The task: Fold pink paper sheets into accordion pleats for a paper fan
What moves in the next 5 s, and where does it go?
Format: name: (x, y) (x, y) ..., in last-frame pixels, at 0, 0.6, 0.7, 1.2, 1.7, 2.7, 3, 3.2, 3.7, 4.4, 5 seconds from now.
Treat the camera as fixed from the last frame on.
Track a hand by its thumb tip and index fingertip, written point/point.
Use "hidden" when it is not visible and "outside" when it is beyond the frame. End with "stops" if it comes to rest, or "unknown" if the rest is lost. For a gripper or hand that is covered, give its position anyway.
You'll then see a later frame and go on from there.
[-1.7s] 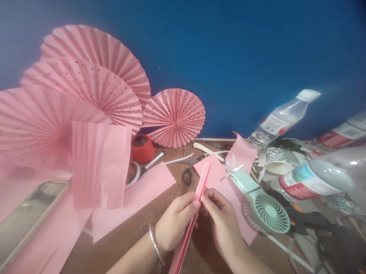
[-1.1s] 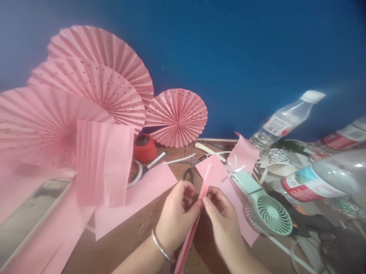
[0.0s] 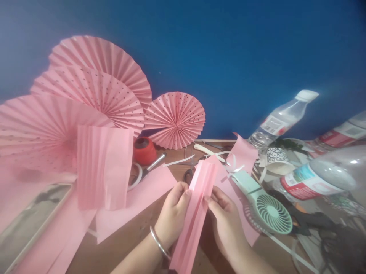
pink pleated paper sheet: (194, 215) (195, 207) (194, 208) (194, 209) (184, 208) (188, 209) (188, 209) (185, 206) (201, 193) (202, 193) (181, 186)
left hand: (189, 190)/(190, 199) (195, 193)/(194, 196) (193, 190)/(191, 195) (184, 186)/(191, 184) (177, 180)/(184, 181) (193, 193)/(193, 181) (193, 194)/(193, 182) (190, 190)/(189, 180) (196, 199)/(191, 177) (193, 191)/(191, 182) unknown
right hand: (205, 196)/(202, 187) (202, 197)/(199, 191) (203, 196)/(200, 188) (209, 194)/(206, 193) (204, 198)/(200, 198) (201, 199)/(198, 203) (202, 198)/(198, 203) (198, 201)/(195, 211) (205, 194)/(201, 193) (211, 190)/(201, 190) (212, 190)/(210, 190)

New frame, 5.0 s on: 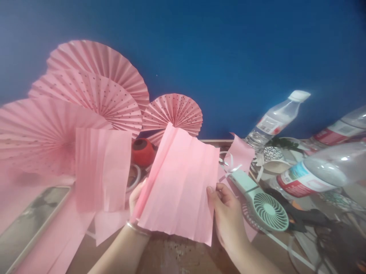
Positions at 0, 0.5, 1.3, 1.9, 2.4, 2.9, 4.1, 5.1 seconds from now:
pink pleated paper sheet: (179, 186) (179, 186) (189, 190) (190, 195) (179, 248) outside (178, 255) (184, 248)
right hand: (209, 189)/(208, 190) (207, 191)/(205, 186) (213, 187)/(208, 195) (205, 192)/(206, 196) (204, 221)/(211, 224) (200, 242)/(204, 242) (205, 192)/(208, 200) (205, 202)/(204, 206)

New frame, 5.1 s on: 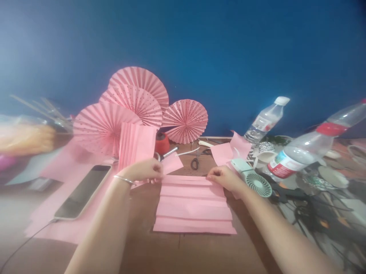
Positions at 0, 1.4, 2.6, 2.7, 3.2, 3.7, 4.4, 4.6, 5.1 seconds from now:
pink pleated paper sheet: (193, 203) (191, 203) (195, 196) (194, 194) (189, 197) (190, 202) (189, 202) (188, 201) (186, 202)
left hand: (161, 177)/(157, 180) (190, 180)/(191, 179) (172, 174)/(174, 176) (168, 172)/(169, 175) (181, 175)/(187, 171) (186, 176)/(187, 179) (173, 180)/(173, 184) (168, 181)/(171, 185) (161, 182)/(164, 186)
right hand: (208, 177)/(208, 180) (200, 181)/(200, 179) (215, 171)/(211, 175) (214, 172)/(210, 175) (208, 175)/(205, 175) (202, 178)/(201, 179) (210, 182)/(208, 186) (209, 184)/(210, 189) (206, 184)/(210, 190)

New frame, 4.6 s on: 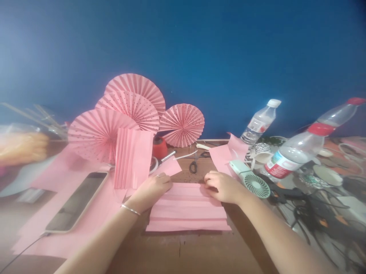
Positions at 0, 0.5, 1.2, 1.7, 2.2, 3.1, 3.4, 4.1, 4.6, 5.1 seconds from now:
pink pleated paper sheet: (188, 206) (186, 208) (185, 208) (190, 211) (190, 212) (190, 217) (192, 215) (189, 213) (187, 219) (189, 226)
left hand: (167, 186)/(170, 190) (160, 188)/(163, 191) (146, 187)/(150, 188) (188, 210)/(191, 188) (188, 209)/(191, 188) (170, 193)/(174, 195) (173, 191)/(177, 192) (171, 192)/(178, 191) (173, 193)/(178, 194) (183, 198)/(181, 193)
right hand: (208, 188)/(210, 193) (206, 188)/(209, 194) (206, 189)/(205, 192) (210, 185)/(210, 190) (200, 185)/(197, 189) (194, 189)/(193, 190) (197, 188)/(195, 190) (199, 185)/(196, 189) (198, 188)/(188, 188) (191, 198)/(186, 187)

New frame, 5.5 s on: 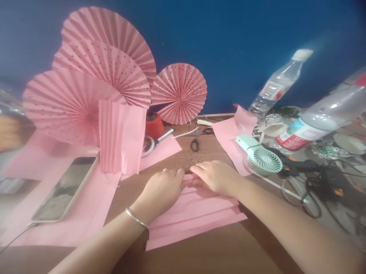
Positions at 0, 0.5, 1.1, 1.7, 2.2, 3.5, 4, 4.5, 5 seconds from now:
pink pleated paper sheet: (192, 210) (192, 208) (185, 193) (191, 182) (190, 173) (204, 202) (209, 208) (211, 206) (209, 200)
left hand: (186, 181)/(178, 182) (185, 180)/(185, 180) (174, 170)/(173, 174) (173, 168)/(170, 172) (161, 157)/(162, 153) (180, 173)/(183, 172) (184, 176)/(185, 177) (182, 177)/(183, 176) (176, 170)/(176, 172)
right hand: (192, 181)/(196, 175) (196, 178)/(202, 178) (205, 158)/(207, 164) (214, 150)/(213, 155) (219, 149)/(216, 155) (193, 174)/(192, 176) (194, 176)/(192, 180) (195, 176)/(193, 183) (199, 170)/(193, 174)

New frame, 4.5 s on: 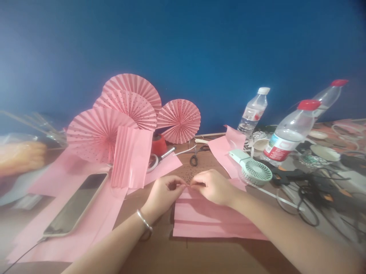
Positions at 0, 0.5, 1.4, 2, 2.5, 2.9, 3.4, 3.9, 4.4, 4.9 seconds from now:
pink pleated paper sheet: (210, 213) (208, 208) (190, 193) (191, 220) (188, 198) (189, 201) (191, 204) (190, 205) (192, 209) (190, 210)
left hand: (183, 186)/(184, 186) (178, 180)/(178, 182) (169, 176)/(170, 177) (183, 191)/(183, 195) (174, 180)/(171, 185) (174, 181)/(173, 184) (176, 184)/(179, 186) (178, 184)/(180, 187) (182, 190)/(182, 190) (180, 188)/(180, 190)
right hand: (194, 185)/(193, 192) (198, 180)/(193, 184) (208, 166)/(206, 171) (194, 190)/(193, 194) (207, 169)/(209, 175) (201, 172)/(198, 169) (200, 178)/(198, 182) (199, 182)/(198, 185) (198, 186)/(197, 187) (200, 184)/(199, 188)

